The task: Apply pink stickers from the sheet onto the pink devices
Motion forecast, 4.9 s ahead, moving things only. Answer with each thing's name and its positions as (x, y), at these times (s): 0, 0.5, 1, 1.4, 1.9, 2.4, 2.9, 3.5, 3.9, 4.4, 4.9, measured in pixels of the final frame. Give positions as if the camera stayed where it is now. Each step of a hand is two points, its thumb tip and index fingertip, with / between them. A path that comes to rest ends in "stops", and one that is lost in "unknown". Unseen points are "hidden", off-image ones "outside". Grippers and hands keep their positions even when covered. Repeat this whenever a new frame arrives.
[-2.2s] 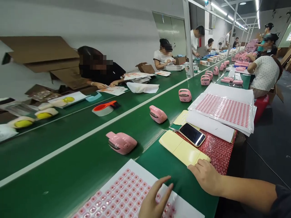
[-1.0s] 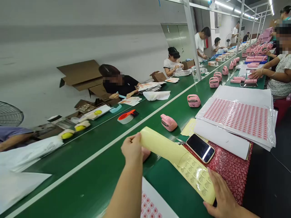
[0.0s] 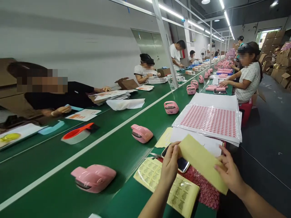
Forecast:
yellow backing sheet: (203, 162) (222, 157) (211, 143) (197, 141) (226, 161) (254, 200) (252, 203) (249, 191) (248, 178) (248, 177) (253, 186)
folded white paper sleeve: (200, 142) (188, 139) (186, 157) (183, 156) (183, 155) (185, 154) (184, 155) (184, 154) (185, 152) stops
left hand: (178, 146)/(182, 144) (204, 154)/(207, 137) (197, 177)/(200, 164) (198, 175)/(205, 153) (193, 181)/(200, 153) (194, 179)/(202, 153) (193, 181)/(201, 153) (192, 177)/(204, 155) (199, 180)/(210, 155) (202, 181)/(211, 155) (214, 186)/(220, 164)
right hand: (215, 165)/(218, 146) (236, 159)/(238, 144) (224, 145)/(224, 131) (208, 147)/(203, 133) (232, 152)/(228, 134) (255, 181)/(249, 163) (249, 186)/(243, 167) (245, 183)/(236, 165) (246, 170)/(237, 157) (244, 165)/(237, 154) (248, 170)/(240, 155)

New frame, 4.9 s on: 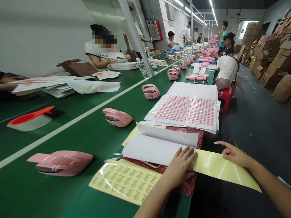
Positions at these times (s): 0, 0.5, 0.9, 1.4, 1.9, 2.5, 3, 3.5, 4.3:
yellow backing sheet: (224, 170) (216, 167) (208, 165) (207, 169) (204, 166) (196, 163) (191, 161) (191, 161) hidden
folded white paper sleeve: (160, 148) (159, 149) (157, 150) (157, 151) (158, 150) (156, 151) (155, 152) (155, 153) (172, 141)
left hand: (191, 176)/(197, 155) (194, 176)/(203, 152) (183, 180)/(194, 151) (173, 175)/(185, 153) (173, 176)/(184, 151) (170, 174)/(179, 147) (173, 174)/(179, 148) (172, 172)/(180, 152) (184, 145)/(187, 137)
right hand: (220, 157)/(215, 144) (213, 156)/(210, 145) (202, 154)/(198, 143) (218, 163)/(215, 150) (209, 161)/(212, 149) (199, 158)/(203, 145) (191, 155)/(194, 143) (191, 153)/(196, 141) (200, 139)/(203, 133)

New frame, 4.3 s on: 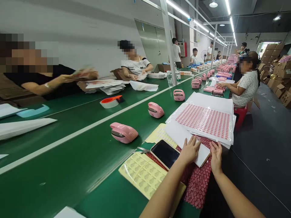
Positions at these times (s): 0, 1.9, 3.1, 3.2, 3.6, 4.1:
folded white paper sleeve: (186, 142) (186, 149) (186, 149) (186, 149) hidden hidden
sheet of pink stickers: (69, 213) outside outside outside outside outside
left hand: (197, 149)/(201, 141) outside outside outside outside outside
right hand: (214, 146)/(217, 141) (161, 178)/(164, 165) (165, 176)/(170, 160) (167, 175)/(171, 159) outside outside

